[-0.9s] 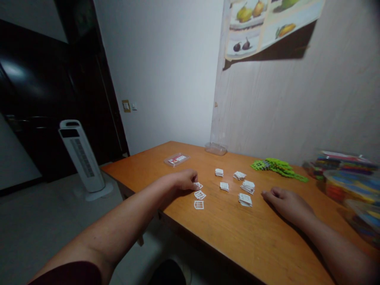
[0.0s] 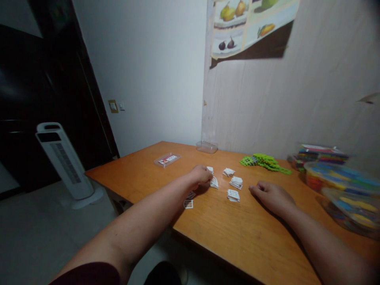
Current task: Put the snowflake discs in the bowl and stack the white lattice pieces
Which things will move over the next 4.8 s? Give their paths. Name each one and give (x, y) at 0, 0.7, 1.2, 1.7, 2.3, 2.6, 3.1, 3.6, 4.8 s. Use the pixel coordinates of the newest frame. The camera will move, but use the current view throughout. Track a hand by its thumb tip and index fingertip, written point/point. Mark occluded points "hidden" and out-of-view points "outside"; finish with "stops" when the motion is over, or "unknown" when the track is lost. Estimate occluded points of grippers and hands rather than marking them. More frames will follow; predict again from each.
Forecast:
white lattice piece: (187, 184) (187, 184) (191, 183) (209, 178) (213, 182) (214, 182) (214, 182) (214, 182) hidden
white lattice piece: (191, 195) (191, 195) (191, 195) (191, 195) (191, 195) (191, 195) (192, 194) (197, 185) (214, 181)
left hand: (212, 181)/(210, 181) (190, 184)/(187, 181) (189, 187)/(188, 184) (210, 177)/(205, 176) (210, 185)/(208, 185) (206, 183)/(204, 184) (192, 198)/(188, 194) (198, 184)/(196, 182) (190, 197)/(189, 195)

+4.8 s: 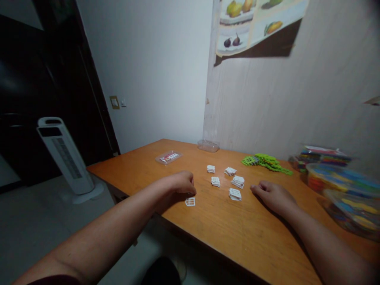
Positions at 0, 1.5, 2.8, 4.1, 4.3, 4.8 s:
white lattice piece: (190, 202) (190, 202) (193, 200) (218, 178) hidden hidden
left hand: (192, 194)/(191, 192) (216, 179)/(214, 179) (193, 205)/(191, 199) (226, 183)/(216, 175) (222, 183)/(216, 177) (222, 181)/(215, 175)

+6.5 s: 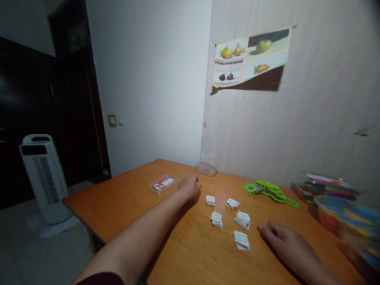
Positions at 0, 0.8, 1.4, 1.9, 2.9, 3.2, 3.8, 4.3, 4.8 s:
clear plastic container: (206, 169) (206, 167) (199, 172) (198, 174) (196, 175) (195, 177) (197, 174) (198, 173) (190, 168)
left hand: (200, 184)/(197, 183) (213, 171)/(210, 168) (206, 181)/(207, 178) (204, 182)/(205, 182) (196, 180)/(195, 180) (195, 181)/(194, 179) (196, 181)/(194, 179) (198, 178)/(196, 179) (193, 169)/(198, 172)

